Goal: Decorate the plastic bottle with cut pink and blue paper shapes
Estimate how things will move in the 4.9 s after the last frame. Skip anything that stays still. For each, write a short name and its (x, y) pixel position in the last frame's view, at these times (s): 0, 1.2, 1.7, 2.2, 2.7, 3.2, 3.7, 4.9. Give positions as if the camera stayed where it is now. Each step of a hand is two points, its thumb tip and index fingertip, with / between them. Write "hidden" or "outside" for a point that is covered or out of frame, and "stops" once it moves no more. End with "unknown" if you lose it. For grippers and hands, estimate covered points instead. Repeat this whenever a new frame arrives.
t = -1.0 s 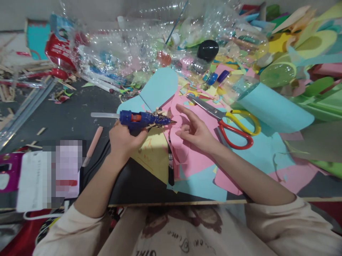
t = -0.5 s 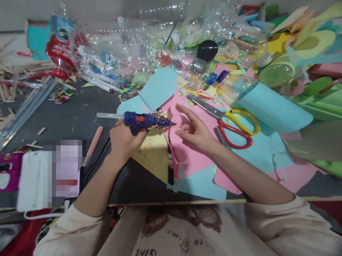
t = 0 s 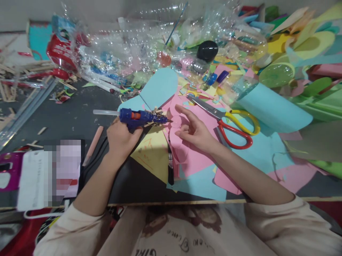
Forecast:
blue hot glue gun: (137, 119) (143, 122) (140, 120) (140, 120) (140, 119) (83, 96) (87, 102) (83, 107)
pink paper propeller: (177, 124) (177, 124) (176, 124) (177, 123) (177, 122) (177, 121) (177, 122) (161, 118)
plastic bottle wrapped in blue paper: (264, 104) (264, 104) (264, 104) (264, 104) (264, 104) (264, 104) (264, 104) (252, 101)
left hand: (138, 127)/(133, 126) (142, 129)/(135, 122) (139, 127)/(135, 123) (140, 127)/(134, 127) (138, 127)/(132, 123) (104, 107)/(73, 92) (100, 106)/(85, 97) (160, 128)/(158, 110)
right hand: (174, 133)/(172, 106) (173, 133)/(170, 107) (173, 134)/(169, 108) (174, 131)/(174, 103) (174, 131)/(174, 103) (174, 132)/(173, 103) (174, 132)/(173, 104) (234, 79)/(251, 57)

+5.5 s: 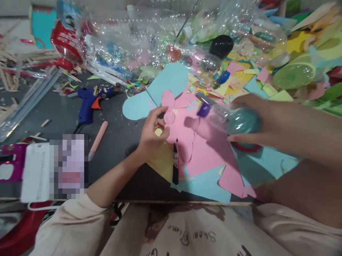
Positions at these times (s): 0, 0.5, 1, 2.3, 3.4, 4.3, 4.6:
pink paper propeller: (169, 117) (173, 122) (176, 119) (173, 116) (172, 118) (167, 119) (168, 117)
plastic bottle wrapped in blue paper: (235, 119) (208, 128) (205, 129) (203, 123) (201, 123) (192, 129) (191, 126)
left hand: (166, 129)/(169, 110) (175, 131)/(176, 115) (176, 133)/(181, 117) (169, 133)/(177, 109) (162, 137)/(165, 106) (159, 123)/(170, 110) (158, 120)/(170, 109)
right hand: (229, 133)/(234, 105) (204, 141)/(206, 121) (206, 141)/(206, 124) (197, 138)/(202, 113) (201, 137)/(204, 118) (187, 143)/(196, 126) (185, 139)/(195, 127)

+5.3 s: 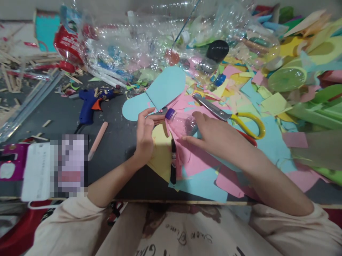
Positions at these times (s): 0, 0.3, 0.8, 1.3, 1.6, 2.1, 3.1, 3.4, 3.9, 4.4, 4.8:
pink paper propeller: (167, 119) (167, 119) (167, 119) (161, 121) (161, 122) (152, 138) (188, 136) (190, 158) (177, 176) (174, 197) (169, 202)
plastic bottle wrapped in blue paper: (189, 125) (189, 124) (188, 125) (185, 130) (184, 131) (180, 142) (248, 115) (223, 114) (177, 124) (176, 138) (169, 149)
left hand: (150, 117)/(154, 111) (155, 121)/(157, 113) (156, 121)/(159, 113) (155, 125)/(165, 108) (158, 122)/(167, 109) (141, 121)/(169, 105) (171, 131)/(175, 131) (180, 148)/(171, 152) (166, 126)/(171, 113) (168, 129)/(167, 111) (169, 127)/(167, 109)
right hand: (184, 136)/(192, 123) (184, 136)/(192, 122) (183, 136)/(192, 123) (183, 141)/(189, 126) (182, 141)/(190, 128) (178, 155)/(180, 139) (225, 133)/(206, 121) (224, 142)/(192, 133) (180, 154)/(160, 150) (178, 124)/(178, 101) (186, 113)/(179, 113)

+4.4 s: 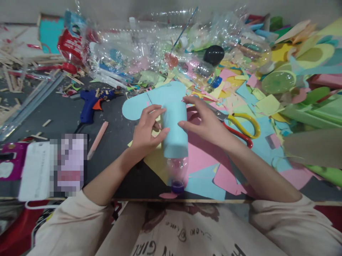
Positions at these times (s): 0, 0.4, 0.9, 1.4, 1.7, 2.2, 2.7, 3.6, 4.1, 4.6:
pink paper propeller: (173, 193) (169, 199) (167, 199) (168, 201) (171, 205) (174, 184) stops
plastic bottle wrapped in blue paper: (175, 137) (169, 148) (168, 147) (169, 149) (172, 148) (170, 132) (171, 137) stops
pink paper strip with rounded ends: hidden hidden hidden (185, 111) (198, 103) (222, 89) (181, 119) (178, 134) stops
jagged pink paper scrap: (179, 105) (179, 105) (179, 105) (179, 105) (193, 87) (194, 90) stops
left hand: (168, 128)/(166, 111) (169, 126)/(166, 109) (168, 124)/(167, 109) (170, 130)/(169, 111) (182, 195)/(187, 166) (176, 162)/(190, 149) (173, 139)/(175, 118) (176, 141)/(178, 127) stops
right hand: (176, 124)/(177, 102) (185, 113)/(178, 114) (186, 112)/(178, 106) (183, 113)/(179, 118) (201, 95)/(197, 99) (227, 91)/(224, 80) (180, 117)/(185, 115) (181, 139)/(183, 130) (183, 136)/(184, 130) (188, 131)/(188, 135)

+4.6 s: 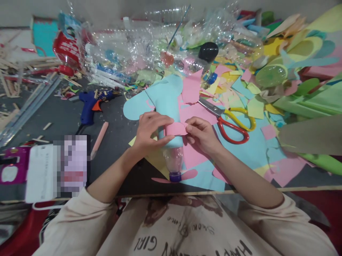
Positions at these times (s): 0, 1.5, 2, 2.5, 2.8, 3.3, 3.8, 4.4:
pink paper strip with rounded ends: (176, 129) (165, 125) (167, 127) (176, 127) (175, 125) (171, 122) (163, 120) (168, 125)
left hand: (175, 136)/(175, 122) (165, 122)/(158, 125) (165, 124)/(156, 130) (168, 127)/(170, 127) (171, 130)/(165, 123) (170, 126)/(165, 130) (163, 121)/(154, 114) (166, 124)/(157, 119)
right hand: (186, 126)/(187, 130) (187, 127)/(188, 128) (187, 127)/(190, 129) (193, 116)/(193, 121) (181, 103)/(184, 110) (177, 100)/(174, 112) (173, 114)/(165, 111) (168, 115)/(177, 121)

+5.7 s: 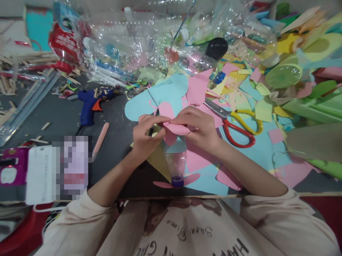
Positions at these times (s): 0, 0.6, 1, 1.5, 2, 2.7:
right hand: (175, 126)/(167, 128) (177, 124)/(169, 127) (173, 125)/(168, 125) (171, 123)/(173, 124) stops

